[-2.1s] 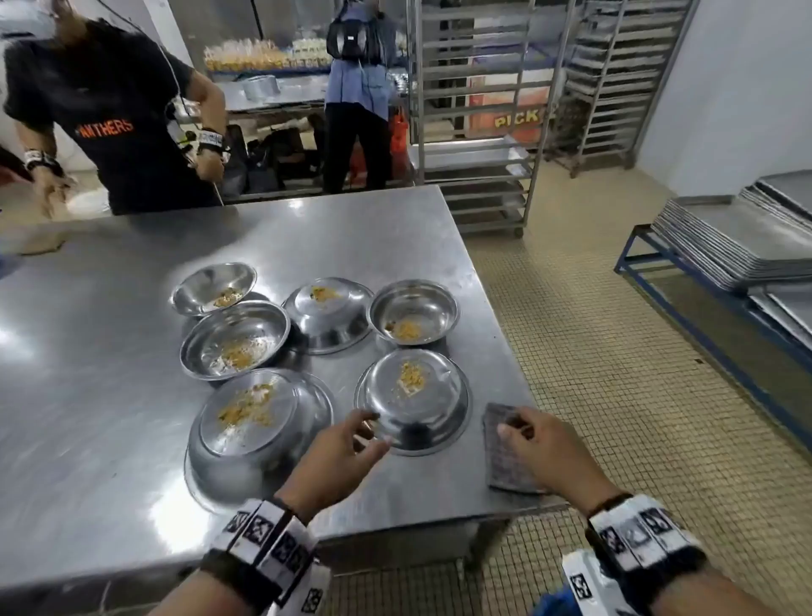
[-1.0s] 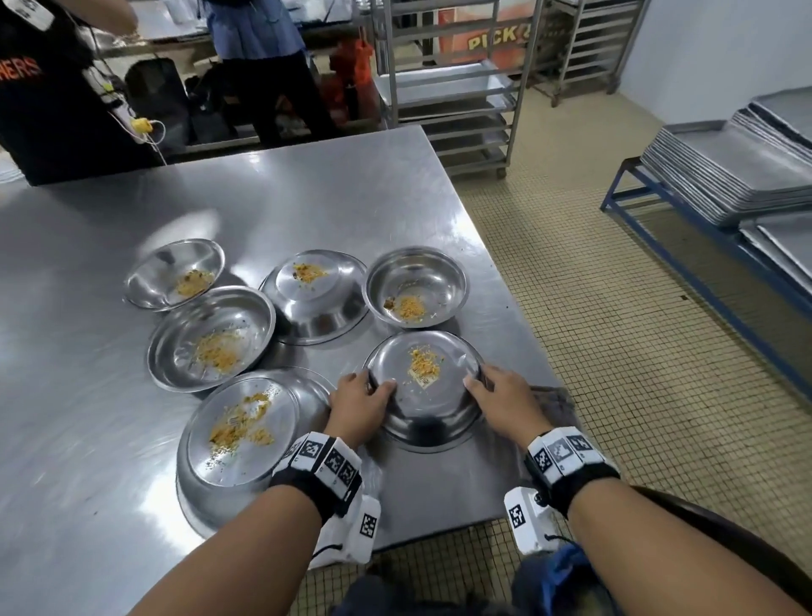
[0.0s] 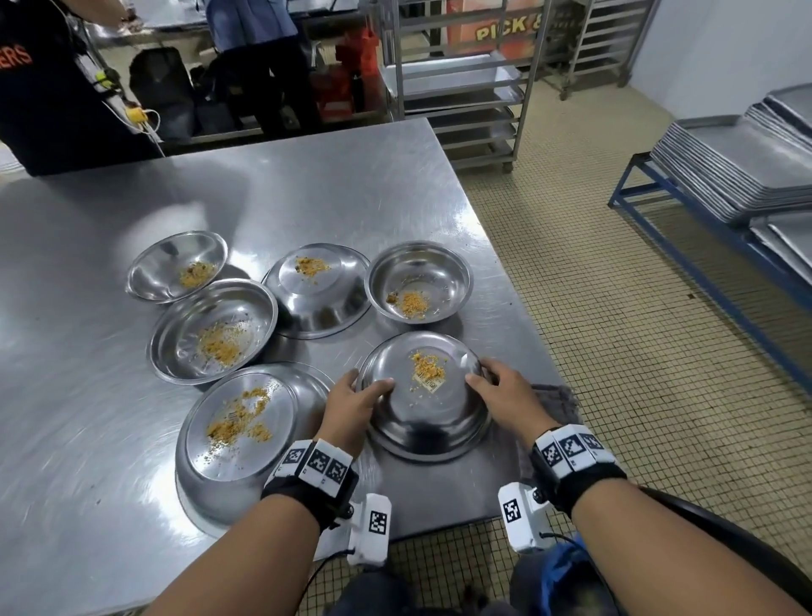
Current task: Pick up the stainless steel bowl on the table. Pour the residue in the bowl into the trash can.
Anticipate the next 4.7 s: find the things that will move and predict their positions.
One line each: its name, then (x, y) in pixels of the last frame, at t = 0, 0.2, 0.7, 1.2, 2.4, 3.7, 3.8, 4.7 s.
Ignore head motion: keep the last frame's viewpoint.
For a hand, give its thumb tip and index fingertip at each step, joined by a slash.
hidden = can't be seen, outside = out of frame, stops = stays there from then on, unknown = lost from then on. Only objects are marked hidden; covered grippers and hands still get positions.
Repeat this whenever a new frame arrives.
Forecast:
stainless steel bowl: (425, 391) (418, 391) (433, 399) (427, 417) (532, 480) outside outside outside
gray cloth: (554, 406) (554, 406) (554, 406) (538, 415) (595, 440) outside outside outside
left hand: (392, 387)/(380, 379) (391, 386)/(382, 373) (402, 391)/(388, 368) (396, 408)/(373, 375) (489, 462)/(472, 401) (653, 605)/(610, 546) (658, 606)/(612, 544) outside/(641, 563)
right hand: (468, 374)/(468, 363) (462, 372)/(469, 354) (478, 380)/(483, 371) (510, 432)/(542, 398) (602, 461)/(592, 429) outside outside outside

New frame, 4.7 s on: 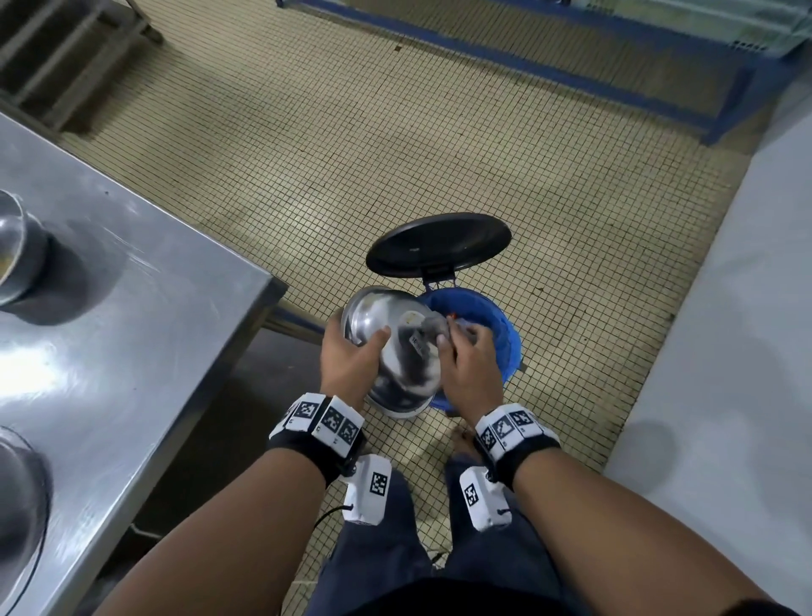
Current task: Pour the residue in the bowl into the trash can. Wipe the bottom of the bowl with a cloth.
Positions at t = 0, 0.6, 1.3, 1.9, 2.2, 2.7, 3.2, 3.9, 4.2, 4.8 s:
gray cloth: (438, 333) (419, 313) (439, 335) (434, 336) (449, 336) (434, 334) (413, 339) (424, 322) (435, 323) (436, 309)
left hand: (385, 327)/(350, 309) (395, 337)/(360, 304) (382, 333)/(358, 303) (385, 327)/(350, 302) (381, 327)/(348, 303) (378, 331)/(352, 302) (381, 324)/(356, 299) (391, 325)/(361, 295) (389, 330)/(361, 299) (392, 342)/(368, 306)
right hand: (442, 336)/(449, 318) (426, 315)/(427, 295) (446, 340)/(447, 320) (442, 342)/(441, 316) (455, 343)/(458, 321) (444, 337)/(448, 316) (421, 350)/(420, 322) (435, 326)/(434, 299) (445, 324)/(444, 301) (433, 309)/(430, 292)

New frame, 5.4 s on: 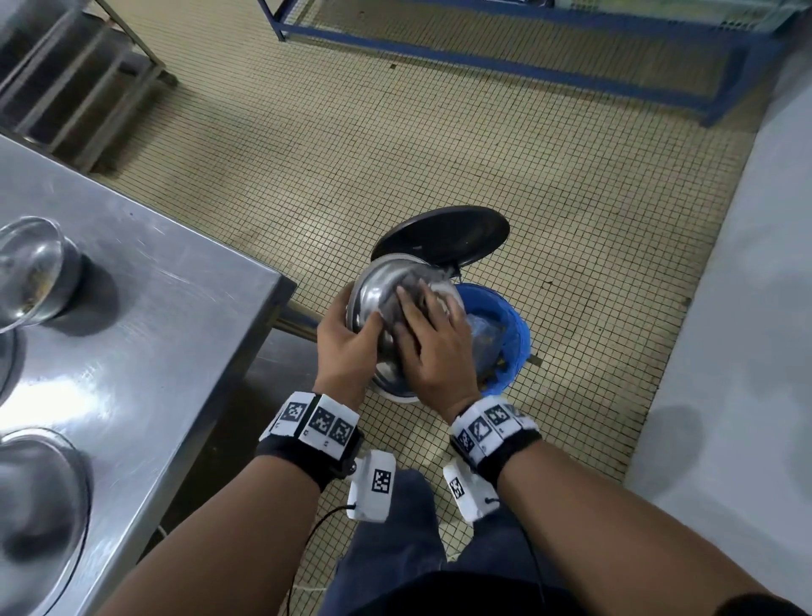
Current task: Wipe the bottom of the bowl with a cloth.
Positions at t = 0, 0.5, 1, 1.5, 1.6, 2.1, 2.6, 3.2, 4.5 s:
stainless steel bowl: (401, 323) (402, 310) (403, 317) (396, 306) (394, 291) (351, 236) (322, 246) (251, 227) (229, 192)
gray cloth: (429, 290) (405, 288) (447, 296) (423, 284) (411, 295) (417, 246) (370, 133) (293, 130) (305, 174)
left hand: (381, 307)/(366, 281) (376, 300)/(362, 276) (380, 298)/(370, 277) (373, 288)/(356, 269) (362, 274)/(352, 256) (300, 218)/(285, 192) (289, 225)/(262, 177) (208, 202)/(178, 151) (138, 171)/(132, 134)
right hand: (401, 325)/(401, 291) (396, 325)/(398, 285) (449, 292)/(466, 265) (416, 317)/(427, 272) (408, 337)/(417, 289) (404, 288)/(431, 228) (364, 153)/(375, 100) (306, 168)/(310, 82) (301, 206)/(330, 120)

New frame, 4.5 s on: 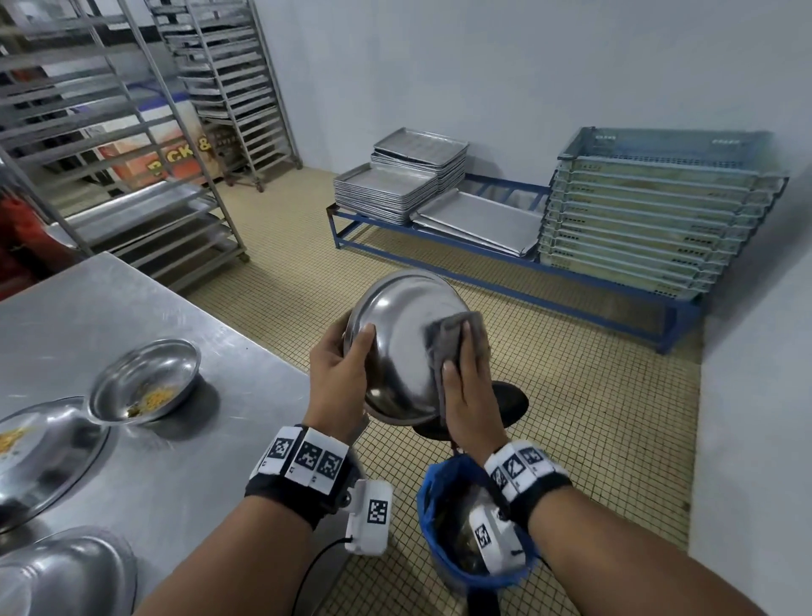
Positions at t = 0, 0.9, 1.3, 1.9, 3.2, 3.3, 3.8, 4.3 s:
stainless steel bowl: (409, 345) (411, 383) (410, 385) (415, 388) (413, 371) (418, 371) (413, 366) (405, 360)
gray cloth: (452, 343) (437, 321) (434, 323) (438, 322) (451, 308) (444, 306) (432, 302) (456, 299)
left hand: (367, 327)/(365, 309) (397, 371)/(375, 338) (399, 374)/(379, 338) (398, 382)/(378, 346) (392, 363)/(371, 334) (401, 375)/(382, 340) (398, 364)/(377, 327) (376, 351)/(357, 321)
right hand: (448, 360)/(470, 318) (437, 319)/(422, 300) (425, 319)/(423, 326) (430, 317)/(425, 324) (444, 304)/(431, 301) (434, 302)/(422, 298) (426, 299)/(418, 298) (453, 288)/(438, 289)

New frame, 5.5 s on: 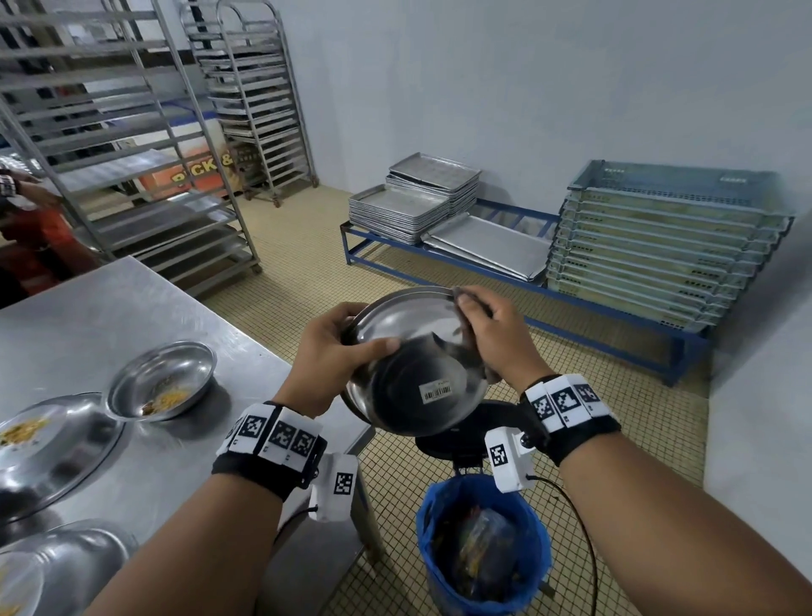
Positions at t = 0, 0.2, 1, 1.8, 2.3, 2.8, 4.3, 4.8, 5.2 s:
stainless steel bowl: (416, 361) (426, 350) (423, 345) (409, 330) (419, 314) (421, 285) (438, 316) (427, 315) (436, 319)
gray cloth: (468, 309) (457, 287) (460, 278) (471, 279) (473, 261) (494, 255) (458, 245) (496, 275) (464, 252)
left hand: (396, 346)/(379, 315) (414, 352)/(392, 314) (413, 336)/(388, 302) (402, 332)/(376, 293) (396, 320)/(376, 285) (412, 288)/(389, 240) (425, 320)/(403, 273) (409, 316)/(384, 275) (426, 327)/(413, 271)
right hand: (461, 293)/(446, 295) (448, 280)/(438, 280) (448, 271)/(435, 269) (460, 264)/(447, 262) (465, 245)/(452, 246) (486, 221)/(471, 217) (457, 241)/(443, 236) (489, 251)/(474, 255) (458, 248)/(448, 243)

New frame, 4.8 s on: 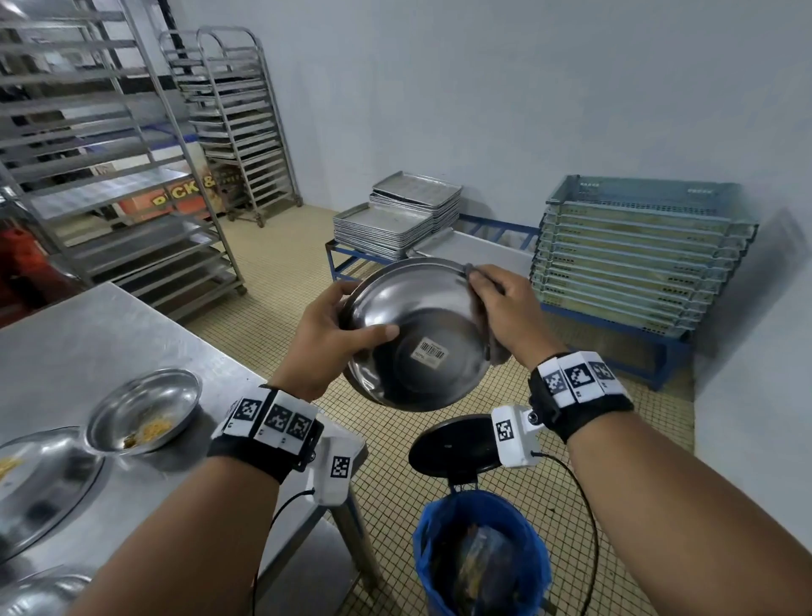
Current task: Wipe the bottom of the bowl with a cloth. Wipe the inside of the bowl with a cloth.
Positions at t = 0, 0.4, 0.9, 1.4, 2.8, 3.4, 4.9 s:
stainless steel bowl: (416, 334) (424, 338) (411, 335) (421, 340) (425, 305) (395, 313) (429, 379)
gray cloth: (482, 292) (449, 271) (476, 295) (462, 280) (485, 269) (430, 335) (404, 380)
left hand: (398, 336)/(372, 295) (415, 346)/(400, 292) (404, 343)/(380, 295) (408, 349)/(388, 303) (396, 302)/(368, 274) (352, 328)/(351, 291) (375, 347)/(388, 330)
right hand: (474, 269)/(459, 273) (443, 267)/(433, 262) (468, 275)/(455, 271) (457, 274)/(445, 270) (482, 251)/(469, 249) (422, 307)/(412, 304) (399, 405)/(398, 357)

